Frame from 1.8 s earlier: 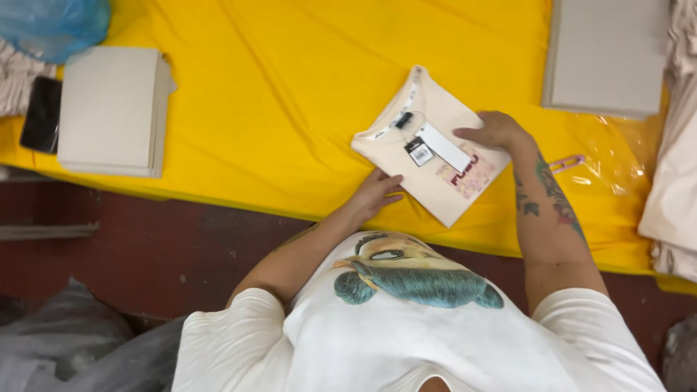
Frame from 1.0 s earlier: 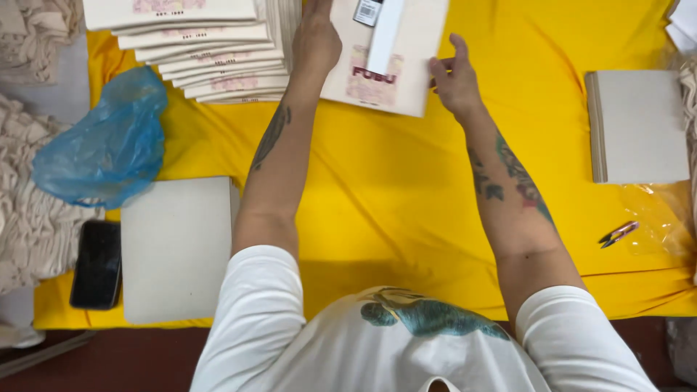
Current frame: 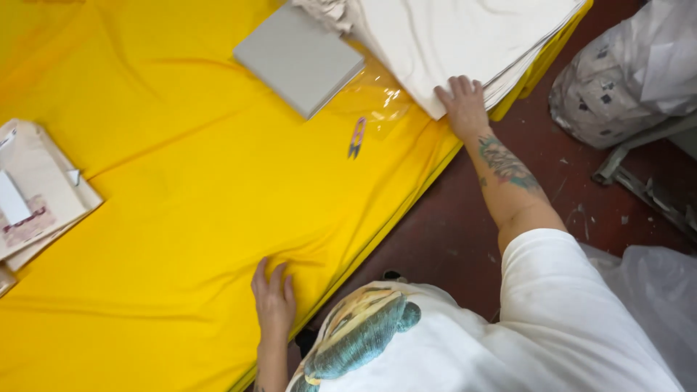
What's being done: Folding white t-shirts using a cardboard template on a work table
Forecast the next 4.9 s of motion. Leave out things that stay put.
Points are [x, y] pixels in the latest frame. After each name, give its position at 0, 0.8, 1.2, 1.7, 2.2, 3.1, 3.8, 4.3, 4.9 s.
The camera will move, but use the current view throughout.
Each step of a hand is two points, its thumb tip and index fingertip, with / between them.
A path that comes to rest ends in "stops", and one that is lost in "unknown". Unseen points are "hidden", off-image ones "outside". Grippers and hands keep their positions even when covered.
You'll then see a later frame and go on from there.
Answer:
cream t-shirt with black hem label: [463, 38] [505, 22] [509, 20] [450, 57] [601, 83] outside outside [194, 263] [200, 301]
left hand: [286, 279]/[282, 265] [410, 261]/[406, 247] [402, 280]/[396, 267] [370, 132]/[375, 128] [650, 64]/[657, 60] outside outside outside outside
right hand: [452, 116]/[435, 90] [449, 96]/[442, 91] [458, 82]/[455, 91] [412, 135]/[407, 144] [551, 72]/[568, 46] [412, 374]/[410, 364] [373, 306]/[356, 282] [306, 187]/[311, 164] [336, 275]/[349, 280]

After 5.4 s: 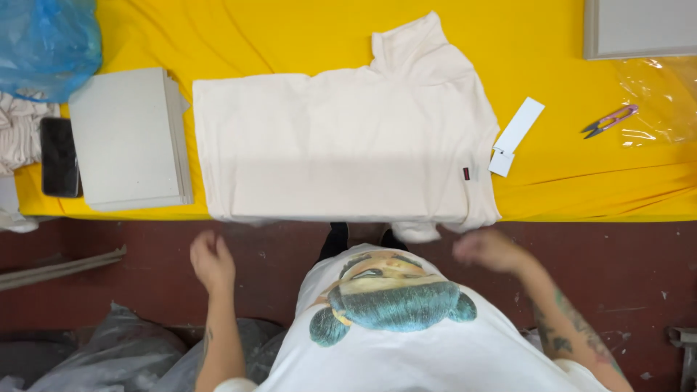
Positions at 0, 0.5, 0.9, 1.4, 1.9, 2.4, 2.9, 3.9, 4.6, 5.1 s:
cream t-shirt with black hem label: [348, 147] [357, 142] [352, 146] [356, 142] [356, 142] [368, 150] [335, 144] [352, 119] [372, 123] [372, 123]
gray cardboard sheet: [124, 136] [124, 136] [124, 136] [124, 136] [129, 142] [314, 102] [440, 171] [439, 179] [435, 178] [428, 176]
left hand: [221, 238]/[212, 235] [219, 102]/[207, 76] [209, 78]/[207, 70] [175, 139]/[136, 124] [170, 140]/[157, 140] [312, 152]/[312, 148] [449, 237]/[448, 232] [457, 133]/[459, 130] [457, 127]/[463, 126] [457, 128]/[465, 126]
right hand: [464, 250]/[462, 252] [497, 108]/[508, 104] [456, 42]/[470, 46] [408, 119]/[421, 99] [436, 186]/[447, 173] [491, 217]/[518, 194] [515, 206]/[514, 200] [506, 230]/[498, 233] [463, 207]/[471, 199] [432, 175]/[454, 150]

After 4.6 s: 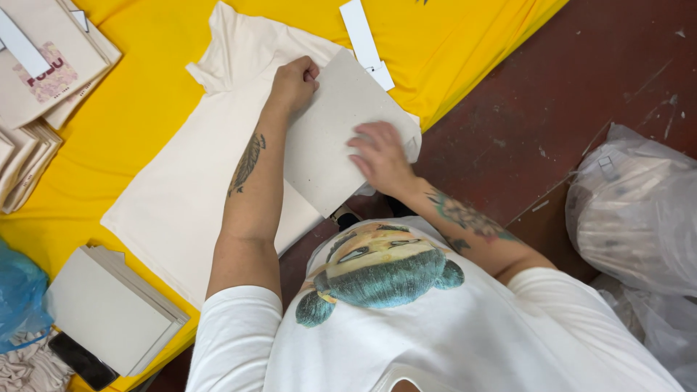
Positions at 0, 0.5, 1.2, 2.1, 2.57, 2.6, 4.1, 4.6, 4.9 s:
cream t-shirt with black hem label: [223, 152] [223, 152] [247, 167] [252, 191] [247, 203] [243, 205] [227, 136] [197, 114] [211, 132]
gray cardboard sheet: [346, 133] [342, 134] [342, 134] [342, 134] [342, 134] [342, 134] hidden [261, 18] [283, 18]
left hand: [311, 85]/[314, 79] [313, 84]/[316, 77] [231, 83]/[211, 63] [340, 189]/[337, 175] [146, 236]/[141, 228] [148, 248]/[143, 240] [83, 171]/[62, 158] [255, 124]/[227, 113] [252, 129]/[230, 121]
right hand: [353, 152]/[352, 141] [318, 143]/[314, 110] [319, 146]/[316, 114] [327, 133]/[335, 124] [340, 119]/[350, 123] [342, 120]/[348, 121] unknown

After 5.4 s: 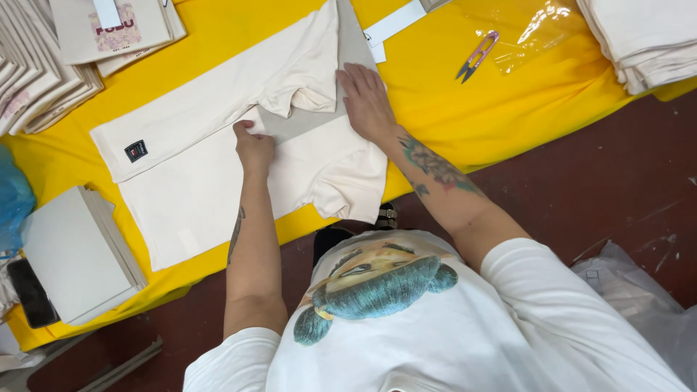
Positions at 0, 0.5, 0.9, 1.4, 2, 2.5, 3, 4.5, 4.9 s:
cream t-shirt with black hem label: [234, 125] [240, 149] [237, 150] [217, 148] [235, 138] [231, 118] [232, 115] [224, 120] [209, 123]
left hand: [262, 141]/[252, 126] [331, 108]/[331, 103] [325, 129]/[327, 121] [262, 153]/[261, 133] [312, 162]/[319, 162] [276, 64]/[271, 51] [327, 92]/[329, 79] [158, 216]/[153, 213] [115, 180]/[90, 169]
right hand: [348, 97]/[340, 73] [339, 105]/[336, 78] [339, 104]/[329, 87] [331, 130]/[319, 81] [338, 79]/[332, 86] [350, 82]/[355, 73] [352, 74]/[353, 63] [304, 104]/[297, 76] [302, 103]/[296, 74]

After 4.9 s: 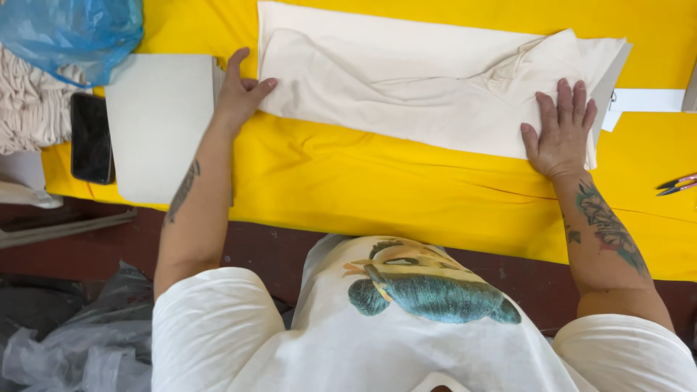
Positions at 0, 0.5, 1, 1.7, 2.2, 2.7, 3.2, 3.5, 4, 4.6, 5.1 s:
pink thread snips: [677, 184] [677, 184] [677, 184] [677, 184] [677, 184] [677, 184] [677, 184] [677, 184] [677, 184] [670, 151] [347, 138]
left hand: [273, 80]/[246, 47] [251, 124]/[247, 92] [285, 79]/[281, 66] outside outside/[555, 386] [369, 111]/[371, 114] [289, 61]/[293, 63] [275, 56]/[279, 57] [231, 101]/[234, 97] [295, 142]/[300, 138] [335, 149]/[342, 143]
right hand: [523, 124]/[540, 91] [524, 129]/[540, 96] [523, 128]/[539, 95] [529, 129]/[545, 95] [531, 132]/[547, 100] [529, 130]/[546, 96] [532, 128]/[548, 95] [533, 130]/[549, 97] [657, 147]/[693, 145] [670, 163]/[663, 172] [350, 137]/[360, 134]

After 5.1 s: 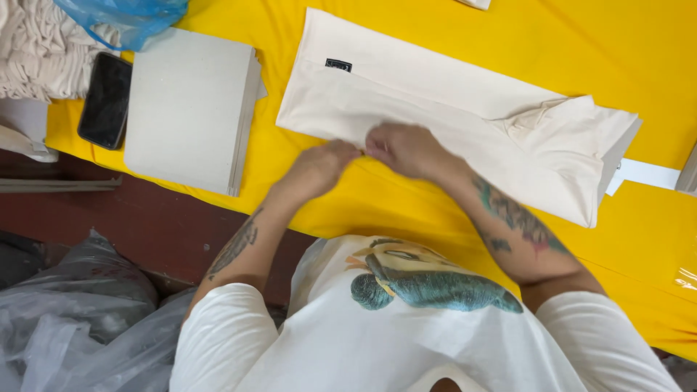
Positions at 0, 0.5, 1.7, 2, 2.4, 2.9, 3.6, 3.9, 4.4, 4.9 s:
cream t-shirt with black hem label: [452, 120] [452, 120] [452, 131] [444, 132] [459, 129] [459, 124] [447, 127] [464, 133] [468, 128] [464, 122]
pink thread snips: [363, 151] [304, 92] [276, 43] stops
left hand: [349, 159]/[357, 155] [310, 101]/[307, 88] [327, 92]/[336, 71] [319, 85]/[320, 77] [466, 99]/[478, 89] [559, 118]/[564, 91] [561, 159]/[564, 146] [579, 153]/[584, 153] [578, 160]/[583, 151] [410, 116]/[433, 99]
right hand: [367, 151]/[377, 151] [326, 66]/[325, 70] [398, 116]/[404, 104] [401, 108]/[408, 98] [576, 160]/[621, 140] [574, 185]/[614, 152] [580, 152]/[579, 147] [591, 151]/[590, 163] [590, 178]/[595, 167] [531, 185]/[568, 153]

